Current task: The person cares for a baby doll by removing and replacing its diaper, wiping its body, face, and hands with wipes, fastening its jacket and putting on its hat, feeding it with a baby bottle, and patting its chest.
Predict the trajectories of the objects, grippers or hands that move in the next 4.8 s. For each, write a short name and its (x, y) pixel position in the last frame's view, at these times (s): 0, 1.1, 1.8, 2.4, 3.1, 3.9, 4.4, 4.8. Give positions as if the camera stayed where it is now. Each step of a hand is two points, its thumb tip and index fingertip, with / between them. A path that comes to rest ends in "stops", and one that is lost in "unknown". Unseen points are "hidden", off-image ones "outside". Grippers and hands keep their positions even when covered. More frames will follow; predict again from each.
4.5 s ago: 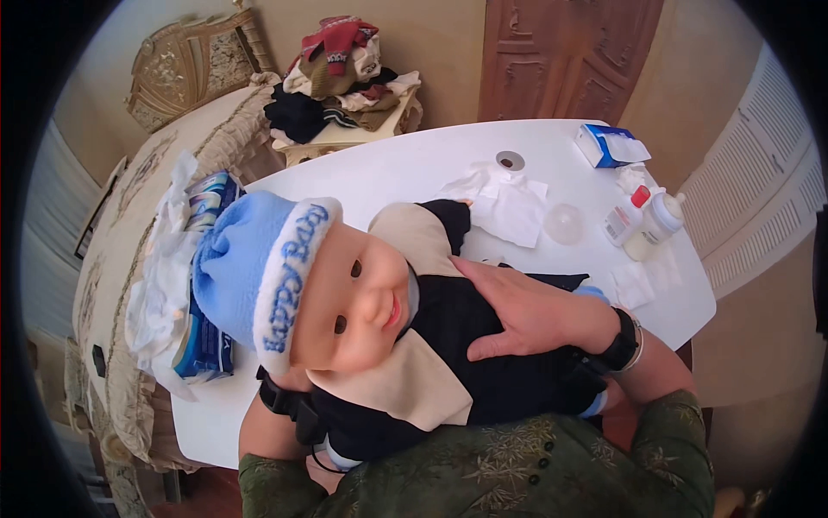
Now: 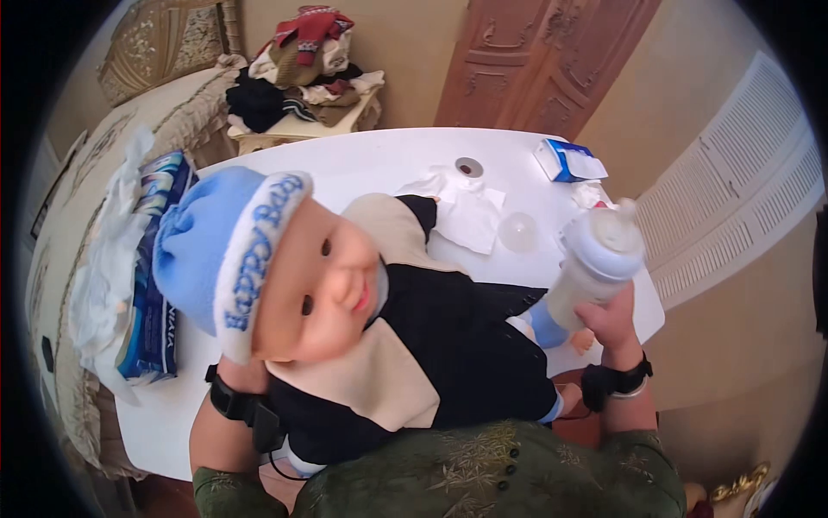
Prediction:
baby doll in blue hat and black jacket: (395, 317) (356, 342) (364, 339) (352, 341) (358, 340) (341, 345) stops
baby bottle with milk: (594, 268) (472, 310) (468, 313) (465, 313) (470, 307) stops
left hand: (290, 274)/(304, 227) (304, 275)/(322, 224) (329, 284)/(332, 245) (328, 290)/(332, 248) (309, 283)/(318, 222) (329, 295)/(328, 268) (327, 294)/(326, 274) (330, 298)/(332, 266)
right hand: (570, 310)/(578, 242) (496, 358)/(486, 268) (496, 360)/(482, 270) (496, 359)/(482, 268) (508, 357)/(493, 260) (515, 361)/(495, 257) stops

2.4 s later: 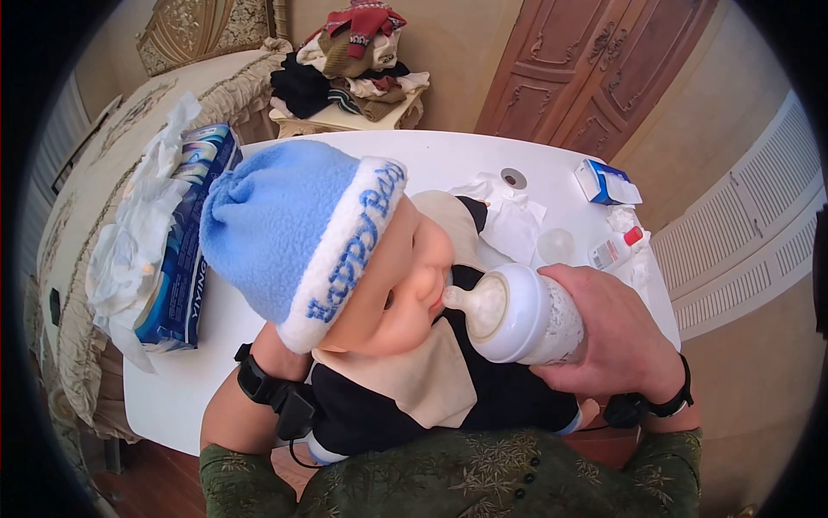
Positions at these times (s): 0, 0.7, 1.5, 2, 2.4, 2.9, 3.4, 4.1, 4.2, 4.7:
baby bottle with milk: (520, 316) (526, 311) (529, 309) (531, 309) stops
left hand: (403, 277)/(411, 237) (380, 269)/(387, 210) (407, 282)/(411, 256) (406, 281)/(408, 261) (407, 285)/(413, 254) (414, 289)/(417, 276) (418, 297)/(423, 289) (410, 298)/(413, 291) (407, 300)/(410, 294) (413, 292)/(413, 284)
right hand: (541, 363)/(542, 275) (553, 362)/(554, 268) (560, 366)/(559, 266) (562, 363)/(561, 266) (562, 362)/(563, 267) (564, 356)/(566, 262) unknown

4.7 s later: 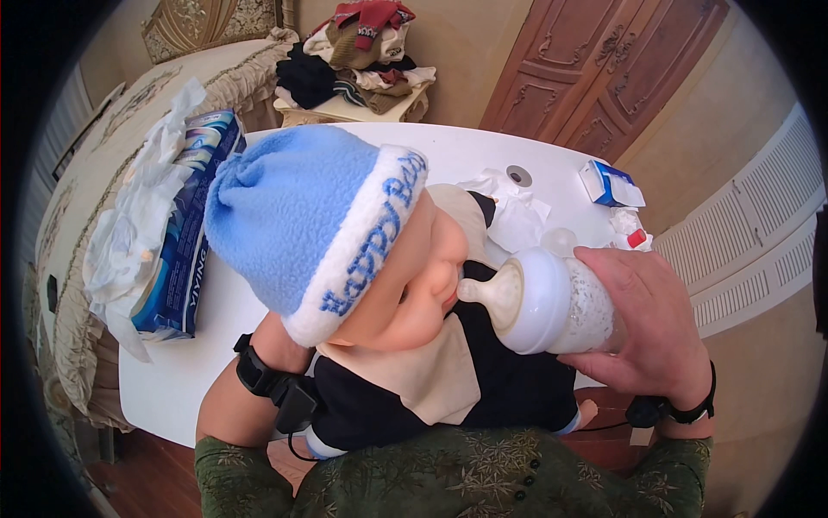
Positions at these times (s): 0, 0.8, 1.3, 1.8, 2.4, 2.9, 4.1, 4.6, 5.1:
left hand: (423, 285)/(425, 276) (437, 289)/(437, 289) (439, 288)/(439, 287) (435, 297)/(435, 296) (436, 292)/(437, 290) (436, 287)/(440, 280) (421, 276)/(431, 244) (419, 269)/(430, 226) (409, 256)/(421, 211)

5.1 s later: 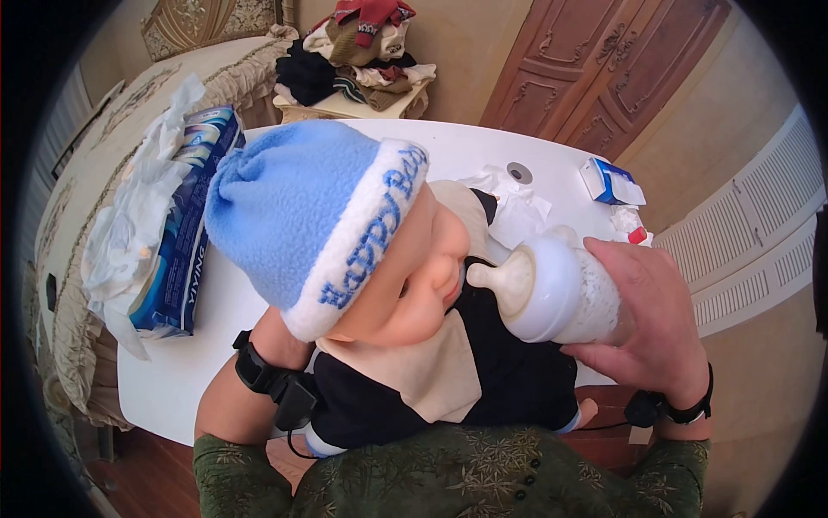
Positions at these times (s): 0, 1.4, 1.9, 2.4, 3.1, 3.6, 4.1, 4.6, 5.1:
baby doll in blue hat and black jacket: (423, 322) hidden (451, 314) (449, 315) (451, 316) (438, 318) (438, 316) (426, 313) (427, 312)
baby bottle with milk: (551, 290) (635, 280) (660, 266) (645, 267) stops
small folded white wipe: hidden hidden (614, 315) (614, 315) (609, 315) (490, 244) (471, 256) (458, 294) (463, 297)
right hand: (577, 345)/(590, 248) (587, 324)/(619, 249) (640, 271)/(660, 251) (626, 272)/(647, 257) (615, 319)/(620, 317) (504, 261)/(497, 234) (478, 268)/(482, 248) (473, 318)/(470, 308) (469, 312)/(463, 300)

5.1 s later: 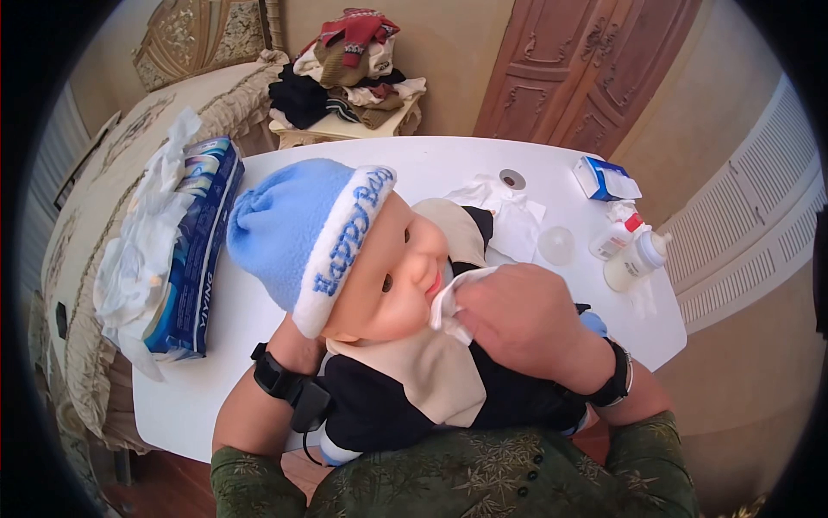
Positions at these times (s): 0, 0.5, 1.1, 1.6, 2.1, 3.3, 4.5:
small folded white wipe: (452, 304) (467, 275) (460, 262) (460, 280) (461, 302) (483, 225) (511, 297)
right hand: (461, 318)/(454, 307) (473, 291)/(476, 280) (483, 286)/(452, 264) (484, 311)/(441, 290) (481, 328)/(445, 318) (483, 250)/(465, 225) (525, 313)/(500, 302)

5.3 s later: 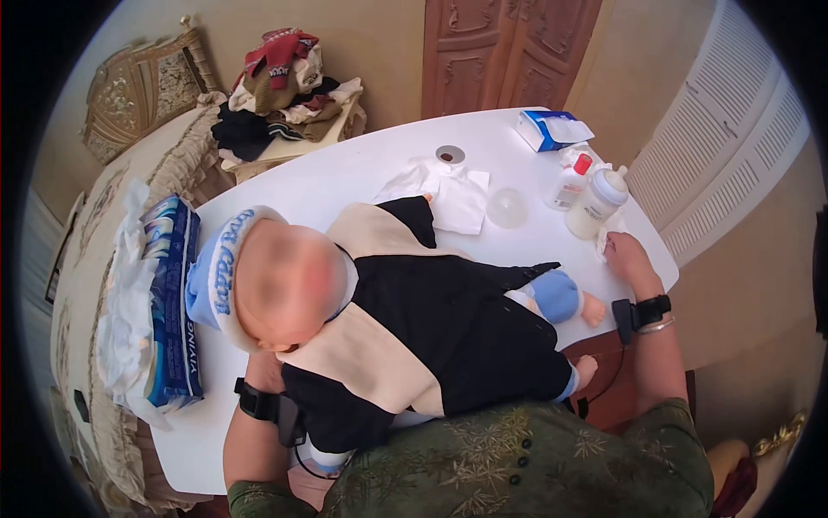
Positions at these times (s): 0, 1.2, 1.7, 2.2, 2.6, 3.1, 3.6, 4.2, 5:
right hand: (611, 248)/(611, 241) (412, 238)/(394, 192) (344, 303)/(330, 239) (325, 280)/(325, 233) (328, 277)/(325, 231) (314, 226)/(327, 175) (319, 267)/(321, 218) (325, 289)/(318, 240) (373, 398)/(348, 373)

